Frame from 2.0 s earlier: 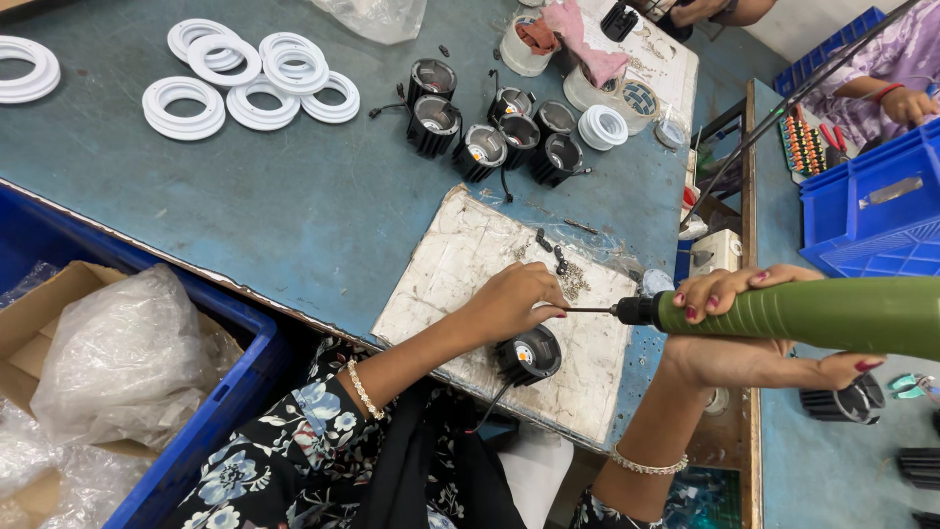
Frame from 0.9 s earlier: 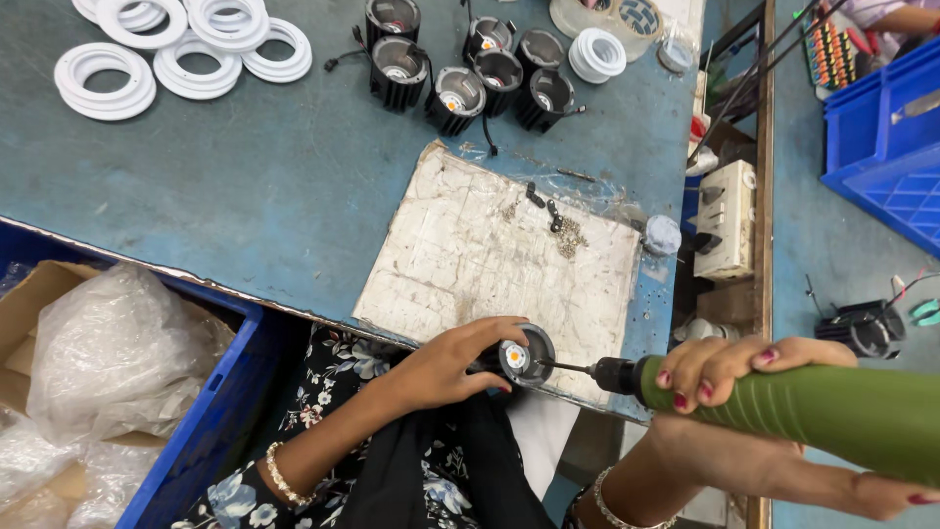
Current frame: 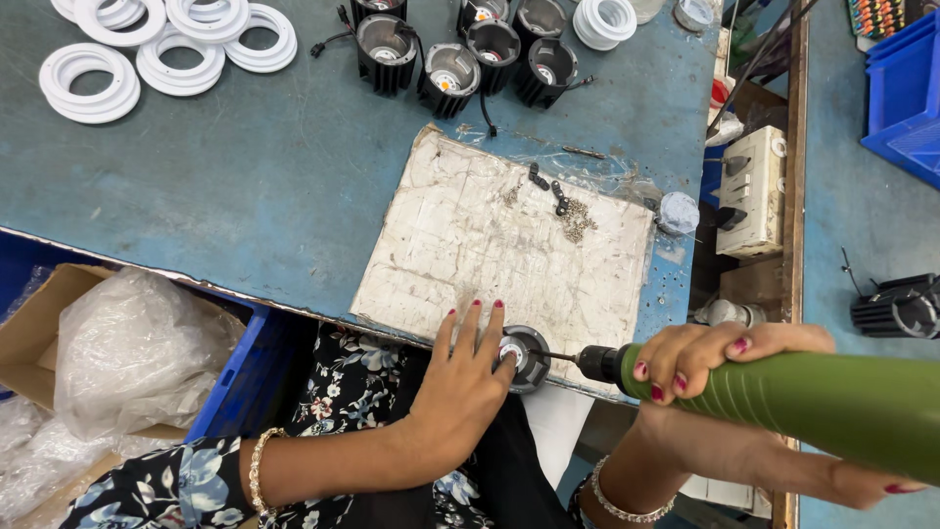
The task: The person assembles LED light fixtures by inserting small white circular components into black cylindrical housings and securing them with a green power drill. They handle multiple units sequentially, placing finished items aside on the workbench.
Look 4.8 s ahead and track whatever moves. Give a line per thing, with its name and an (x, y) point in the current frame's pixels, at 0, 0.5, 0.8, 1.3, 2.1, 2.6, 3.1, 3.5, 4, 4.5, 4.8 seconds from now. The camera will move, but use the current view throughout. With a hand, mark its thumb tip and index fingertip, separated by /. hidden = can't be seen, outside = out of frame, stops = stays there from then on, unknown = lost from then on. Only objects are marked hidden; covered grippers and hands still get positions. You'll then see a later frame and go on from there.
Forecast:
green power screwdriver: (778, 394) (758, 391) (749, 384) (736, 378) (726, 381) (727, 365) (769, 365) (825, 374) (820, 379) (819, 403) (789, 417)
left hand: (488, 383)/(504, 351) (490, 383)/(507, 356) (491, 382)/(508, 354) (490, 384)/(506, 356) (489, 387)/(509, 359) (491, 384)/(505, 357) (517, 404)/(514, 360) (503, 398)/(510, 354) (490, 387)/(505, 351) stops
right hand: (900, 512)/(735, 362) (866, 513)/(708, 367) (832, 492)/(679, 360) (812, 486)/(661, 355) (735, 471)/(629, 333) (746, 458)/(633, 321) (865, 485)/(712, 339) outside/(818, 366) outside/(793, 355) (921, 463)/(830, 377) (856, 477)/(758, 411)

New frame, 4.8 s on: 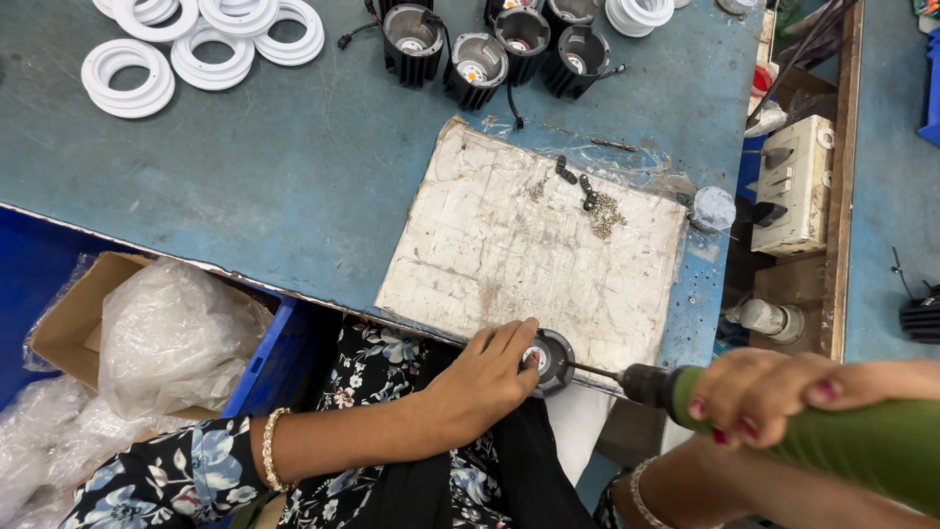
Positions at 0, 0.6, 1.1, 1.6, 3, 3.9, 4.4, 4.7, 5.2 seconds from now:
green power screwdriver: (822, 428) (773, 428) (763, 432) (753, 408) (751, 403) (748, 376) (753, 384) (762, 394) (772, 414)
right hand: (897, 496)/(787, 420) (830, 493)/(701, 388) (821, 492)/(685, 389) (814, 505)/(659, 357) (781, 496)/(642, 348) (758, 479)/(639, 336) (767, 488)/(651, 335) (782, 500)/(661, 339) (789, 524)/(681, 352)

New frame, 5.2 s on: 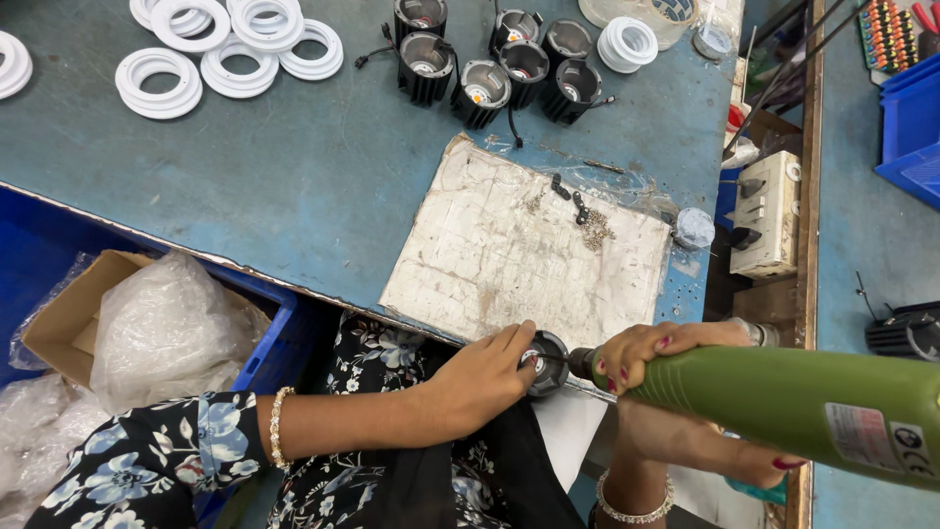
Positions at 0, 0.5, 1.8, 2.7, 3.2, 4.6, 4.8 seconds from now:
green power screwdriver: (756, 395) (774, 403) (774, 374) (701, 366) (674, 400) (626, 377) (645, 392)
left hand: (507, 384)/(523, 359) (516, 385)/(516, 361) (514, 385)/(517, 360) (537, 401)/(542, 335) (538, 403)/(539, 333) (535, 396)/(537, 329) (535, 396)/(537, 330)
right hand: (772, 486)/(675, 345) (778, 481)/(675, 346) (777, 451)/(658, 323) (615, 332)/(637, 330) (658, 367)/(680, 358) (619, 378)/(638, 367) (624, 361)/(647, 354)

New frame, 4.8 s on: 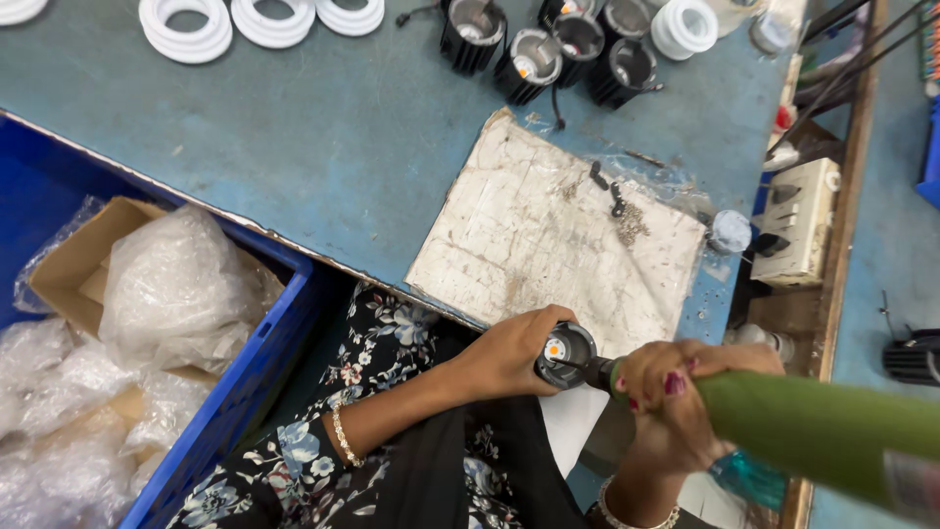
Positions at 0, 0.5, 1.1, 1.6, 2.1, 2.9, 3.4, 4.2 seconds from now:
green power screwdriver: (771, 420) outside outside stops
black cylindrical LED housing with wire: (564, 354) (567, 343) (584, 332) (577, 324) (574, 325) (577, 329) (589, 385) (579, 355)
left hand: (562, 386)/(571, 321) (582, 381)/(569, 302) (576, 285)/(568, 296) (577, 363)/(602, 289) (575, 363)/(598, 291) (583, 365)/(599, 303) (565, 335)/(585, 364) (589, 375)/(601, 331)
right hand: (679, 367)/(706, 363) outside (580, 356)/(612, 316) (601, 329)/(614, 300) (609, 313)/(618, 310) (611, 313)/(617, 312) (612, 328)/(595, 336) (626, 332)/(621, 324)

